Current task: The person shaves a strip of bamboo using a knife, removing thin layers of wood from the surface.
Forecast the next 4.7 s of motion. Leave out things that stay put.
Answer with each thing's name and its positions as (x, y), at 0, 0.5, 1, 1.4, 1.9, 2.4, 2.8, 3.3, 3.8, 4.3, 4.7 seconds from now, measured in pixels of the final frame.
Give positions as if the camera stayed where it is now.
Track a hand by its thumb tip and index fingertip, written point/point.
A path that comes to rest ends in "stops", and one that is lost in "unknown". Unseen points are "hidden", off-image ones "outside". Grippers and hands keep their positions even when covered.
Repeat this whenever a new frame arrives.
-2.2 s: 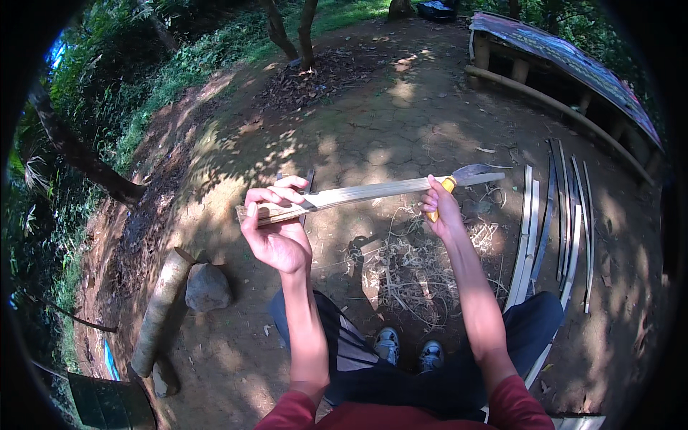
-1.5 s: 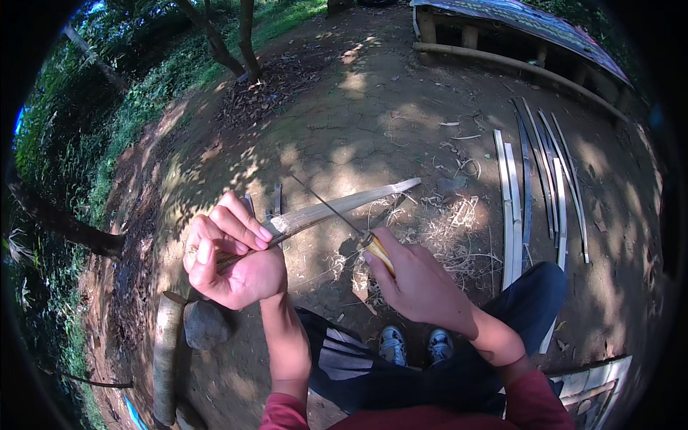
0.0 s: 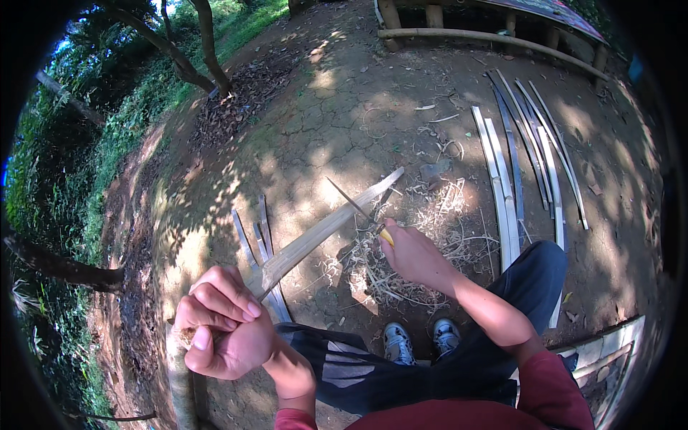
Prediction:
flat pale bamboo strip: (320, 230) (323, 231) (317, 234) (320, 232) (323, 227) (329, 224) stops
knife with yellow handle: (367, 216) (355, 221) (347, 224) (364, 215) (369, 210) (344, 233) (358, 220) (361, 210) (358, 213) (360, 206) (370, 206)
left hand: (195, 335)/(222, 330) (196, 337)/(220, 331) (199, 340)/(221, 335) (195, 339)/(217, 334) (195, 344)/(225, 338) (208, 348)/(228, 335) (218, 355)/(233, 344) (214, 347)/(231, 337) (206, 350)/(225, 338) (201, 342)/(217, 334) (193, 338)/(217, 331)
right hand: (384, 237)/(388, 223) (371, 249)/(378, 235) (367, 256)/(374, 241) (381, 240)/(388, 231) (388, 238)/(393, 222) (368, 259)/(374, 239) (381, 244)/(387, 229) (381, 238)/(386, 221) (381, 240)/(385, 226) (378, 229)/(382, 216) (384, 228)/(390, 215)

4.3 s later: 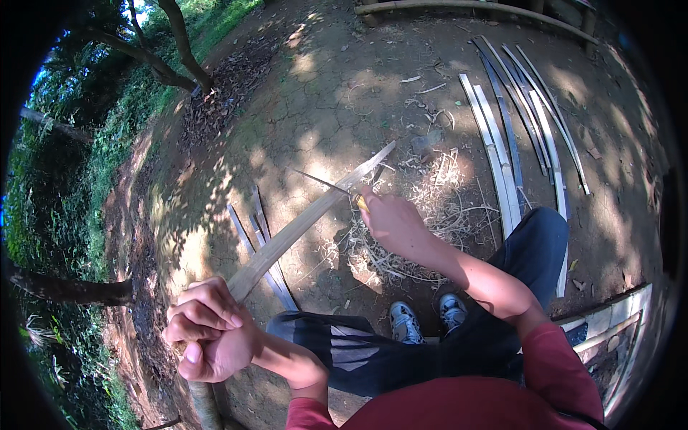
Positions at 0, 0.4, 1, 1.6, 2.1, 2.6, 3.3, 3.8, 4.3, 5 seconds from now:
flat pale bamboo strip: (306, 218) (309, 217) (309, 216) (309, 220) (316, 214) (317, 217) (324, 226) (321, 222) (314, 236) (310, 242)
knife with yellow handle: (345, 191) (356, 190) (361, 187) (368, 185) (372, 190) (349, 205) (340, 220) (349, 201) (328, 240) (359, 197)
left hand: (192, 355)/(209, 343) (185, 352)/(208, 340) (183, 348)/(205, 339) (185, 351)/(207, 345) (191, 357)/(213, 348) (197, 360)/(218, 353) (226, 387)/(239, 371) (210, 372)/(227, 360) (201, 391)/(216, 378) (214, 390)/(224, 375)
right hand: (366, 213)/(370, 198) (374, 211)/(379, 196) (376, 208)/(383, 197) (381, 210)/(388, 200) (385, 208)/(390, 201) (369, 224)/(376, 211) (367, 242)/(372, 227) (370, 220)/(373, 204) (364, 260)/(367, 245) (382, 214)/(384, 203)

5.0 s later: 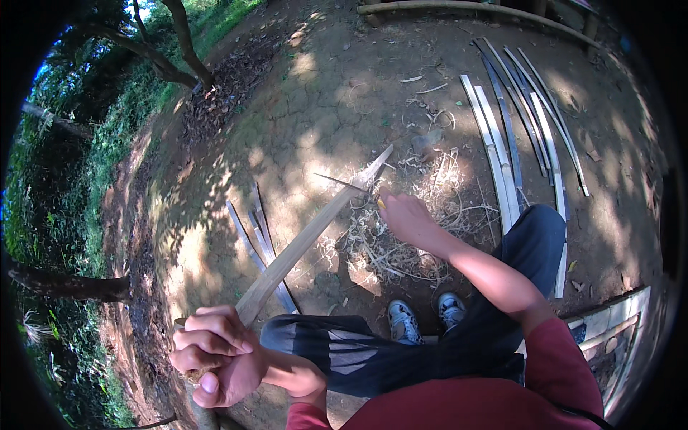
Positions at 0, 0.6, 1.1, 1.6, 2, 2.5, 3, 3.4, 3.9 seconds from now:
flat pale bamboo strip: (313, 230) (314, 237) (303, 230) (305, 217) (312, 217) (314, 217) (310, 219) stops
knife with yellow handle: (361, 190) (343, 215) (362, 190) (367, 184) (370, 184) (369, 190) (341, 218) (348, 207) (348, 207)
left hand: (210, 383)/(220, 367) (214, 385)/(226, 370) (193, 367)/(212, 357) (187, 369)/(204, 356) (188, 369)/(205, 358) (187, 363)/(204, 353) (177, 356)/(194, 351) stops
right hand: (384, 209)/(386, 197) (369, 237)/(373, 221) (381, 212)/(388, 201) (381, 200)/(386, 195) (386, 197)/(391, 188) (381, 206)/(387, 198) (360, 235)/(367, 225) (365, 227)/(370, 214) (365, 227)/(371, 218)

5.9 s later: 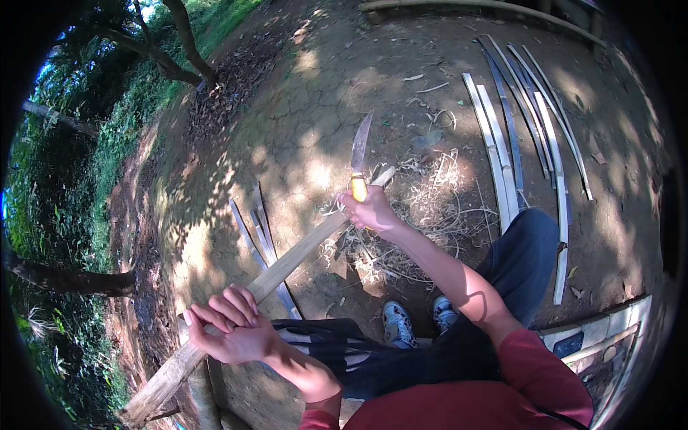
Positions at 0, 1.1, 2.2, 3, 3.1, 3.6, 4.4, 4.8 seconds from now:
flat pale bamboo strip: (283, 268) (277, 258) (266, 257) (280, 260) (279, 260) (279, 267) (281, 264) (276, 260)
knife with yellow handle: (358, 164) (341, 222) (376, 210) (343, 233) (360, 227) (341, 232) (369, 227) (377, 226)
left hand: (183, 314)/(221, 328) (163, 297)/(204, 318) (160, 292)/(198, 308) (166, 308)/(203, 323) (166, 310)/(202, 324) (171, 316)/(209, 329) (171, 315)/(206, 328) (161, 303)/(197, 320)
right hand: (342, 201)/(346, 200) (359, 247)/(366, 231) (386, 228)/(393, 218) (359, 256)/(366, 243) (367, 245)/(374, 235) (364, 254)/(370, 245) (374, 246)/(380, 235) (382, 239)/(389, 232)

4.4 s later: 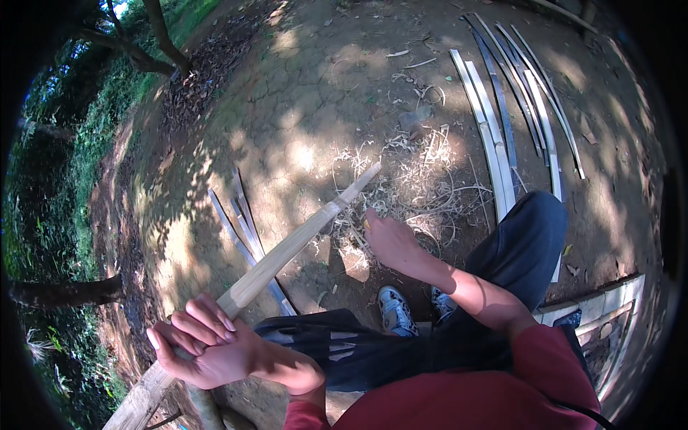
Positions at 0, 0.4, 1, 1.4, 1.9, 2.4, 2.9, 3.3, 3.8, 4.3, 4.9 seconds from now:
flat pale bamboo strip: (267, 268) (260, 262) (265, 277) (256, 280) (255, 281) (248, 281) (253, 279) (250, 275) (253, 274) (257, 279) (329, 56)
knife with yellow handle: (358, 213) (365, 210) (325, 248) (345, 231) (365, 228) (357, 232) (364, 225) (358, 221) (377, 214) (365, 210) outside
left hand: (150, 344)/(192, 354) (138, 330)/(180, 344) (106, 349)/(145, 368) (108, 344)/(144, 367) (110, 341)/(146, 364) (109, 336)/(139, 359) (111, 335)/(142, 360) (109, 331)/(135, 346) (118, 332)/(141, 349) (123, 341)/(146, 354) (253, 242)/(262, 223)
right hand: (365, 233)/(370, 221) (372, 225)/(379, 216) (347, 270)/(351, 254) (362, 250)/(367, 237) (373, 245)/(378, 236) (370, 245)/(376, 236) (378, 241)/(381, 235) (368, 237)/(373, 227) (383, 230)/(386, 224) (349, 219)/(349, 232) (360, 1)/(359, 8)

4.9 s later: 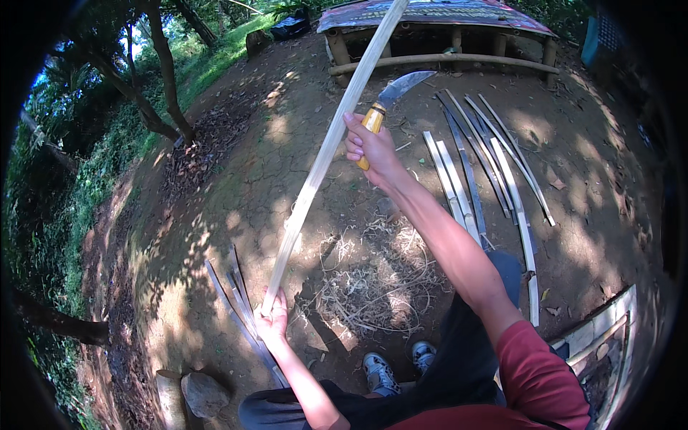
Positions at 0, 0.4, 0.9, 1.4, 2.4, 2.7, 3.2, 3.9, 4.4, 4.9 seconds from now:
flat pale bamboo strip: (325, 157) (301, 131) (270, 246) (178, 314) (219, 312) (227, 312) (229, 316) (199, 326) (211, 307) (220, 302)
knife with yellow handle: (384, 101) (312, 54) (270, 207) (210, 207) (243, 327) (262, 315) (245, 324) (228, 335) (266, 285) (247, 313)
left hand: (256, 306)/(264, 291) (269, 263)/(295, 253) (83, 247)/(124, 197) (85, 338)/(112, 346) (147, 386)/(161, 381) (157, 396)/(172, 390) (169, 394)/(178, 390) (160, 388)/(173, 385) (163, 379)/(177, 374) (157, 383)/(171, 377)
right hand: (347, 117)/(347, 121) (291, 111)/(296, 112) (291, 255)/(297, 245) (224, 238)/(239, 237) (271, 346)/(276, 331) (279, 338)/(289, 327) (273, 351)/(279, 334) (262, 350)/(271, 337) (283, 313)/(292, 302) (273, 328)/(282, 317)

